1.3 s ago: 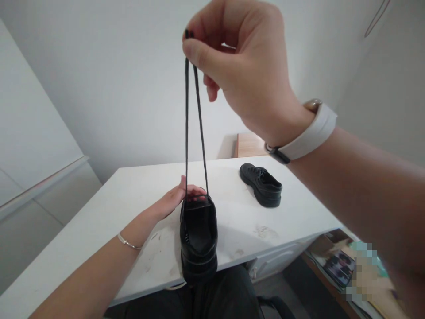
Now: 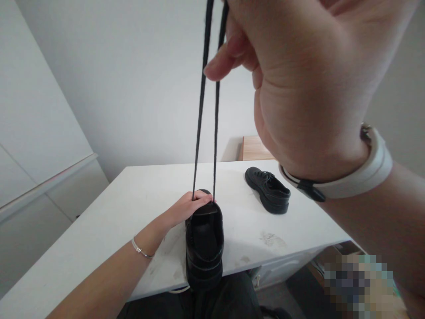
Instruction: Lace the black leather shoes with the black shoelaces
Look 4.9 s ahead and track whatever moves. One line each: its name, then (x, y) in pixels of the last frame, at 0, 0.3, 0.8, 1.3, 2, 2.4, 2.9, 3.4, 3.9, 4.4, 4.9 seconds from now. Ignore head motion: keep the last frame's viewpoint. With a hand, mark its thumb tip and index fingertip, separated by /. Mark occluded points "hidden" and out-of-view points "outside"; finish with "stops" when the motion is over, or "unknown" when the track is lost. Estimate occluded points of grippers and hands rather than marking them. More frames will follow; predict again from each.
black shoelace: (208, 106) (214, 103) (217, 145) (205, 200) (202, 201) (200, 203) (201, 202) stops
left hand: (215, 196)/(217, 205) (211, 192)/(208, 182) (237, 102)/(237, 102) (128, 130)/(123, 140) (163, 195)/(164, 192) (184, 211)/(185, 214) (184, 212)/(184, 216) (183, 214)/(184, 216) (188, 210)/(188, 212) (194, 206)/(194, 203) (188, 211)/(192, 217)

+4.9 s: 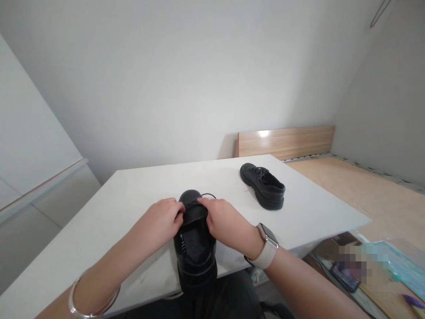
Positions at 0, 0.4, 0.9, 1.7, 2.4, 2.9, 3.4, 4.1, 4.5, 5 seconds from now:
black shoelace: (194, 203) (193, 201) (194, 201) (187, 175) (189, 199) (192, 206) stops
left hand: (178, 214)/(183, 219) (180, 211)/(182, 217) (183, 207)/(186, 210) (187, 142)/(178, 138) (157, 159)/(165, 156) (126, 199)/(127, 196) (173, 222)/(177, 225) (168, 216)/(171, 217) (175, 219)/(181, 220) (179, 217)/(185, 219)
right hand: (211, 213)/(198, 211) (211, 208)/(202, 210) (203, 197)/(200, 199) (172, 138)/(176, 139) (208, 144)/(213, 153) (253, 179)/(256, 184) (214, 212)/(215, 214) stops

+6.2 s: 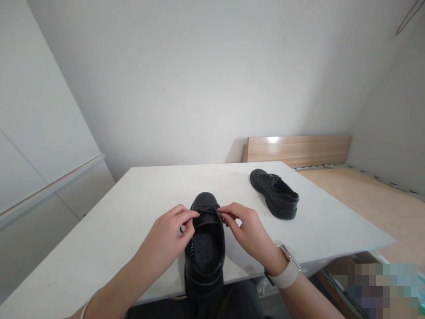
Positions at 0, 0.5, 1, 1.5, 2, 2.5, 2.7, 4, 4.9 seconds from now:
black shoelace: (207, 210) (207, 210) (206, 203) (208, 199) (207, 203) (204, 211) stops
left hand: (191, 220)/(201, 218) (195, 218)/(200, 223) (189, 167)/(193, 169) (208, 174)/(204, 173) (201, 179)/(202, 173) (171, 205)/(174, 205) (185, 228)/(191, 231) (187, 228)/(193, 227) (190, 224)/(196, 223)
right hand: (222, 213)/(216, 213) (221, 218)/(215, 223) (227, 164)/(223, 166) (206, 171)/(203, 174) (218, 175)/(218, 178) (240, 190)/(238, 191) (226, 217)/(222, 219) (229, 221)/(224, 224) (227, 222)/(222, 225)

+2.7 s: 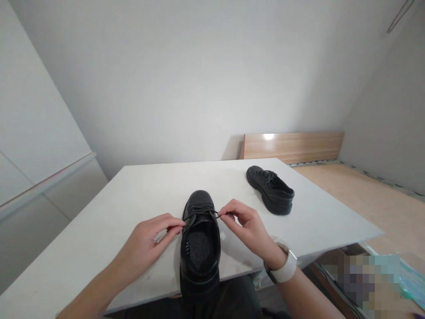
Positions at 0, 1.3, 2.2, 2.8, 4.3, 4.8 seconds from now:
left hand: (180, 227)/(186, 229) (182, 227)/(189, 226) (185, 222)/(192, 221) (189, 224)/(199, 217) (191, 223)/(198, 221) (190, 221)/(196, 223)
right hand: (223, 215)/(219, 216) (225, 218)/(220, 222) (223, 219)/(218, 223) (221, 220)/(214, 222) (213, 220)/(206, 215) (215, 223)/(209, 228)

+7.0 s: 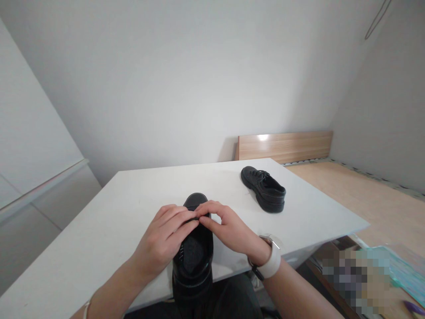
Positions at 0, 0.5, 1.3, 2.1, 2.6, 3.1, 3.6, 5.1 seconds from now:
left hand: (192, 226)/(200, 225) (190, 222)/(201, 217) (186, 222)/(185, 224) (199, 212)/(199, 213) (204, 221)/(209, 222) (203, 220)/(205, 220) (202, 219)/(208, 222) (182, 237)/(194, 209)
right hand: (200, 218)/(194, 219) (200, 217)/(192, 217) (220, 206)/(220, 202) (218, 206)/(214, 206) (206, 221)/(204, 222) (211, 223)/(205, 226) (209, 215)/(199, 215) (216, 236)/(206, 210)

